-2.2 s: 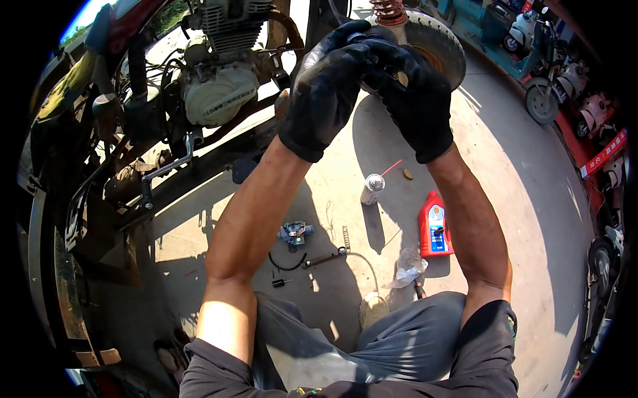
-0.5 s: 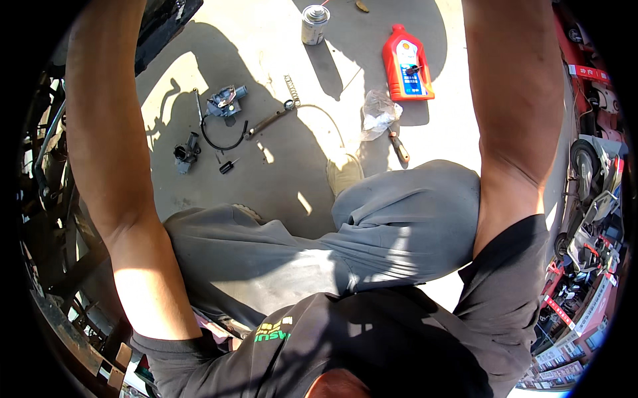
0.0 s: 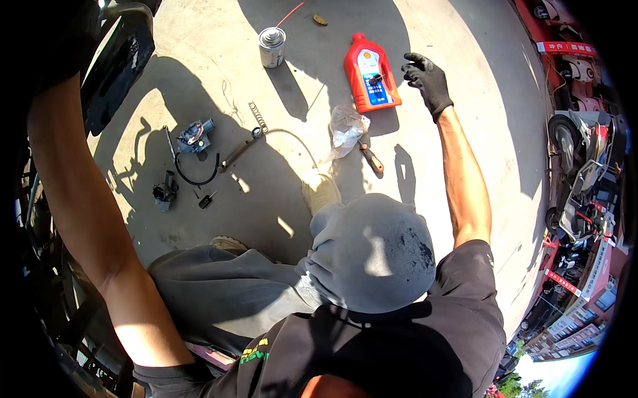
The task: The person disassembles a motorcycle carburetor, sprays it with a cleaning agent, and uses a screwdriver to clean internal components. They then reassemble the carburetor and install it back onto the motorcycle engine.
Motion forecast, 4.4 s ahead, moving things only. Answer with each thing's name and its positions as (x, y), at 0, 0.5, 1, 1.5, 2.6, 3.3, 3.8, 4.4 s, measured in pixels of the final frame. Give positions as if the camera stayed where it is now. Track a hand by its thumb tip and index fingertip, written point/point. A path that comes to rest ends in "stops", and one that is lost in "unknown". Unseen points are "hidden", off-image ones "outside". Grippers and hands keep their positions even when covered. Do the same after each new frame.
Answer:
black throttle slide with needle: (376, 80) (365, 51) hidden hidden hidden hidden hidden hidden
right hand: (406, 67)/(405, 55) (355, 54)/(353, 49) unknown

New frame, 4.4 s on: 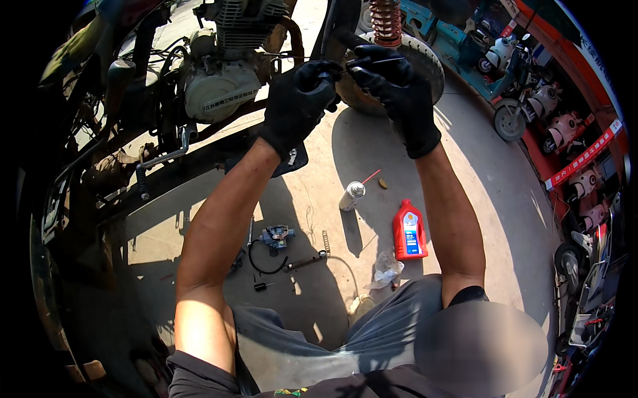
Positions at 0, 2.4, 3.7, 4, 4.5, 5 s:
silver carburetor with black hose: (276, 236) (280, 233) (248, 202) (235, 197) (231, 185) (250, 190)
black throttle slide with needle: (360, 63) hidden (283, 116) (284, 116) (289, 114) (294, 118)
throttle cable end with spring and cap: (327, 74) hidden (300, 79) (311, 79) (315, 80) (316, 87)
left hand: (332, 80)/(339, 71) (286, 235)/(286, 209) (231, 207)/(239, 179) (201, 182)/(236, 174) (222, 178)/(241, 169) (251, 193)/(252, 176)

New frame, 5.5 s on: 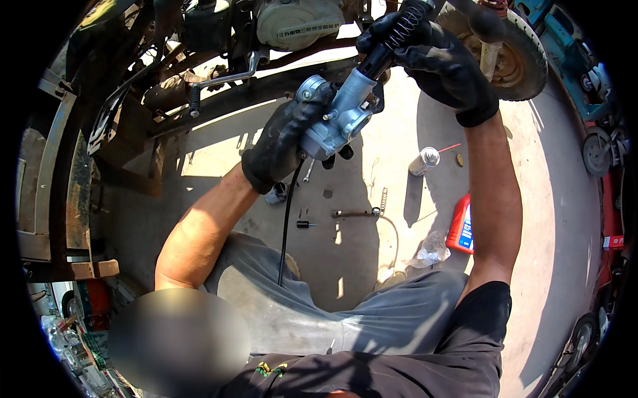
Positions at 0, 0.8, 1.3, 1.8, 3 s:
silver carburetor with black hose: (337, 116) (350, 102) (353, 101) (356, 98) (361, 99)
left hand: (318, 125)/(335, 98) (329, 95)/(344, 92) (344, 112)/(359, 73) (353, 95)/(366, 82) (353, 91)/(368, 76)
right hand: (402, 56)/(388, 41) (387, 60)/(367, 46) (390, 55)/(367, 25) (403, 52)/(374, 24) (399, 53)/(381, 30)

